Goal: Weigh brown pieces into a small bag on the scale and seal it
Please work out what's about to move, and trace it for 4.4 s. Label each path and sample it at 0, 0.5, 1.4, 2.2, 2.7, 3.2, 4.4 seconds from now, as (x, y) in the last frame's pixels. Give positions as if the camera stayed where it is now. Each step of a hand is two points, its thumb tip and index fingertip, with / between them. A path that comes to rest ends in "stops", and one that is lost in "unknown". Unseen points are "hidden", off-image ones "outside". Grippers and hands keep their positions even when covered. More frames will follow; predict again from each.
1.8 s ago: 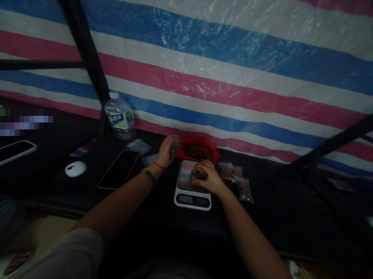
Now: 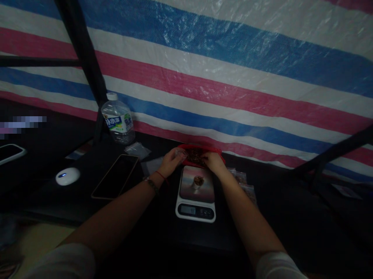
small clear zip bag: (180, 155) (181, 155) (180, 155) (179, 171) (180, 175) (182, 170) (180, 161)
left hand: (184, 154)/(185, 153) (184, 155)/(185, 153) (184, 155)/(184, 153) (183, 179)/(184, 175) (184, 184)/(186, 181) (190, 177)/(189, 173) (189, 168)/(186, 160)
right hand: (204, 160)/(200, 158) (205, 163)/(202, 162) (203, 178)/(201, 178) (203, 176)/(202, 176) (205, 173)/(204, 174) (204, 174)/(203, 173) (209, 166)/(207, 166)

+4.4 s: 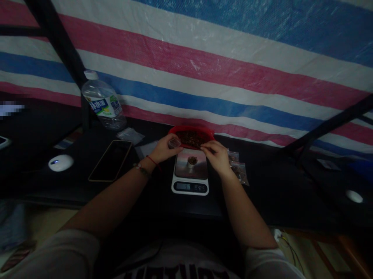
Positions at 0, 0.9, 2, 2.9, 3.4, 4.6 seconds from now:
small clear cup: (192, 162) (192, 162) (190, 148) (196, 153) (189, 160) (189, 160)
small clear zip bag: (173, 143) (176, 145) (181, 148) (174, 143) (173, 149) (183, 141)
left hand: (183, 149)/(179, 142) (184, 151)/(182, 141) (187, 155)/(185, 145) (184, 147)/(181, 141) (174, 146)/(181, 140) (176, 137)/(176, 137)
right hand: (201, 147)/(199, 147) (196, 164)/(193, 151) (188, 153)/(187, 140) (196, 158)/(192, 147) (181, 146)/(175, 142) (187, 134)/(186, 137)

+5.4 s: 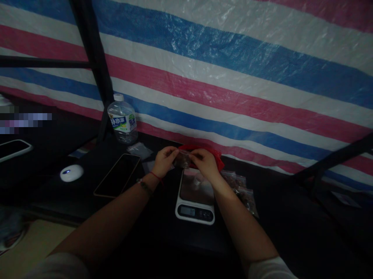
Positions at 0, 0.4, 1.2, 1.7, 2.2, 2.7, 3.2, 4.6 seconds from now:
small clear zip bag: (183, 160) (183, 162) (184, 161) (182, 167) (186, 165) (185, 164) (186, 165) (265, 206)
left hand: (180, 151)/(180, 152) (182, 154)/(181, 154) (183, 153)/(182, 155) (182, 159)/(182, 160) (181, 161)/(182, 160) (185, 156)/(184, 156) (186, 157)/(185, 158) (185, 187)/(184, 181)
right hand: (190, 156)/(189, 156) (189, 157)/(188, 157) (190, 156)/(189, 158) (187, 158)/(186, 160) (188, 158)/(187, 160) (188, 158)/(187, 159) (188, 158)/(186, 159) (273, 202)/(274, 200)

